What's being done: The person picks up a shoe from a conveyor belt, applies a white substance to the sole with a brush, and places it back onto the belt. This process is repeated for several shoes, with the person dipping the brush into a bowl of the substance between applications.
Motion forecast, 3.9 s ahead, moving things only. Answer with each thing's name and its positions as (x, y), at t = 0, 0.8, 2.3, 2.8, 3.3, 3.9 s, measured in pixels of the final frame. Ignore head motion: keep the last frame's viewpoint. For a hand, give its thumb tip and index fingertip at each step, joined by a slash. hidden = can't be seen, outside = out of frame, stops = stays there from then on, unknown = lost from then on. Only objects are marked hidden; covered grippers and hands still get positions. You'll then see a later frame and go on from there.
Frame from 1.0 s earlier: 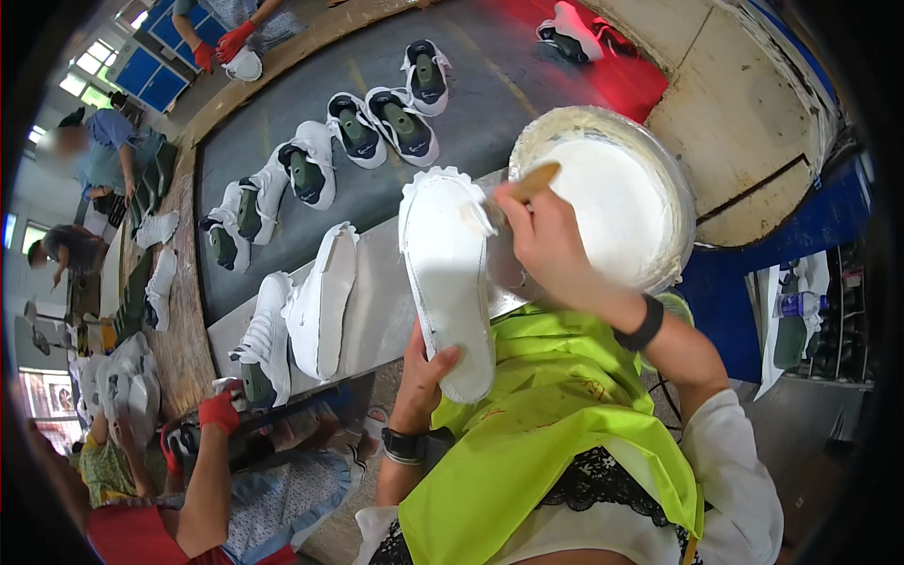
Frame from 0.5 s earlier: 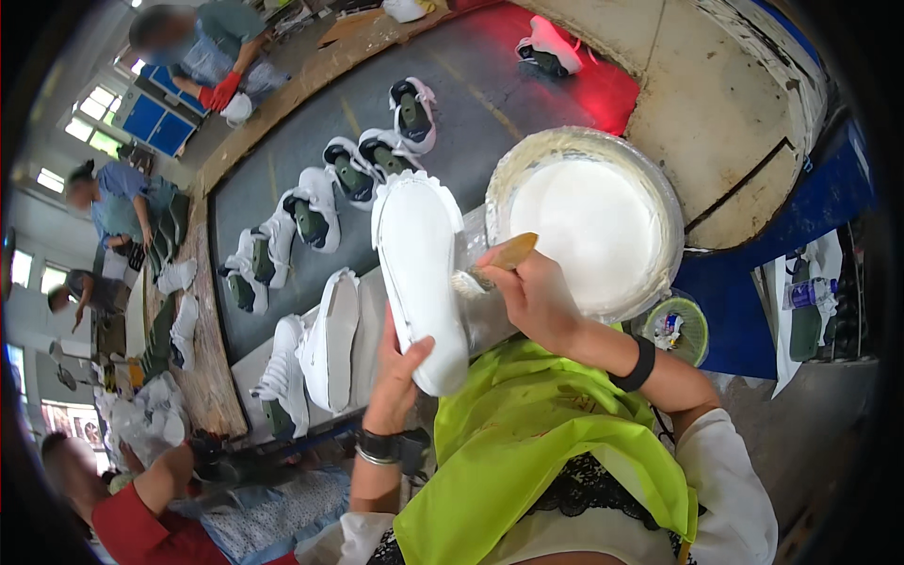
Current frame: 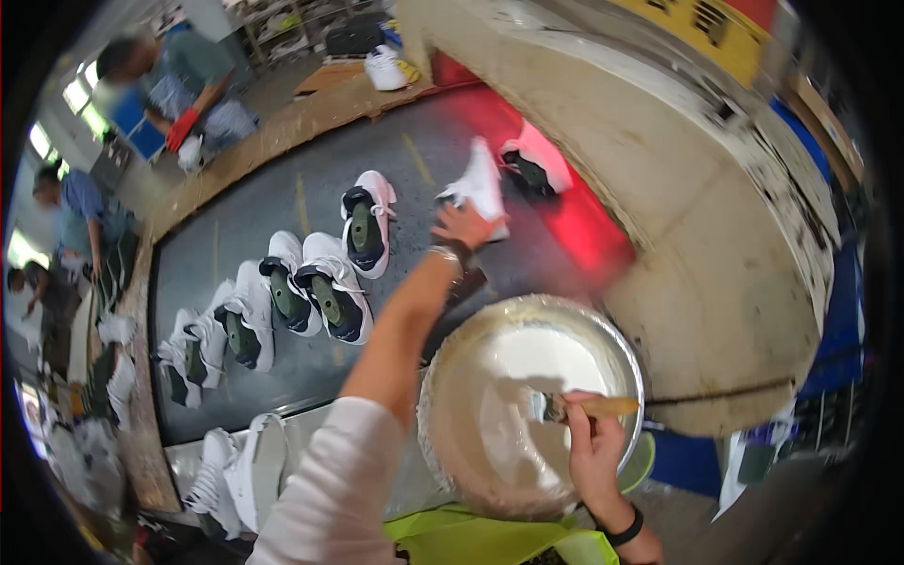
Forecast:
wooden-handled brush: (579, 407) (581, 425) (559, 496) (531, 421) (528, 395) (441, 396)
white sneaker with dark green insert: (477, 191) (494, 219) stops
white sneaker with dark green insert: (367, 222) (380, 228) (350, 426) (265, 468) (407, 479) (415, 481)
left hand: (501, 217)/(466, 195) (348, 236)/(349, 234) (323, 452)/(338, 425) (253, 504)/(234, 453) (403, 532)/(381, 480) (412, 534)/(383, 479)
right hand: (568, 409)/(561, 402) (585, 428)/(576, 418) (566, 496)/(554, 483) (531, 422)/(534, 413) (524, 392)/(522, 385) (422, 419)/(430, 410)

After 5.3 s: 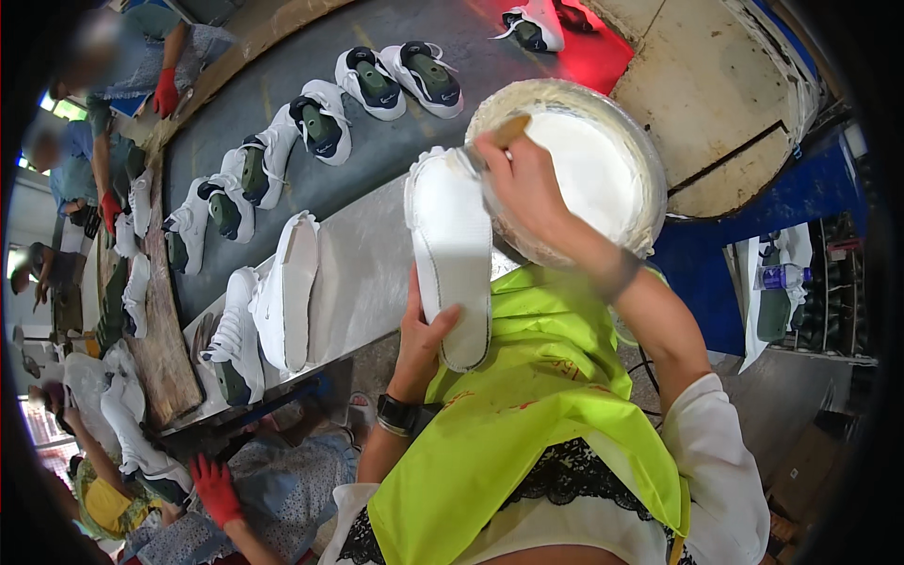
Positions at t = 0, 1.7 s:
wooden-handled brush: (492, 143) (631, 173)
white sneaker with dark green insert: (451, 257) (468, 29)
left hand: (460, 308)/(426, 262) (513, 36)/(499, 35)
right hand: (485, 144)/(488, 149) (634, 169)/(625, 166)

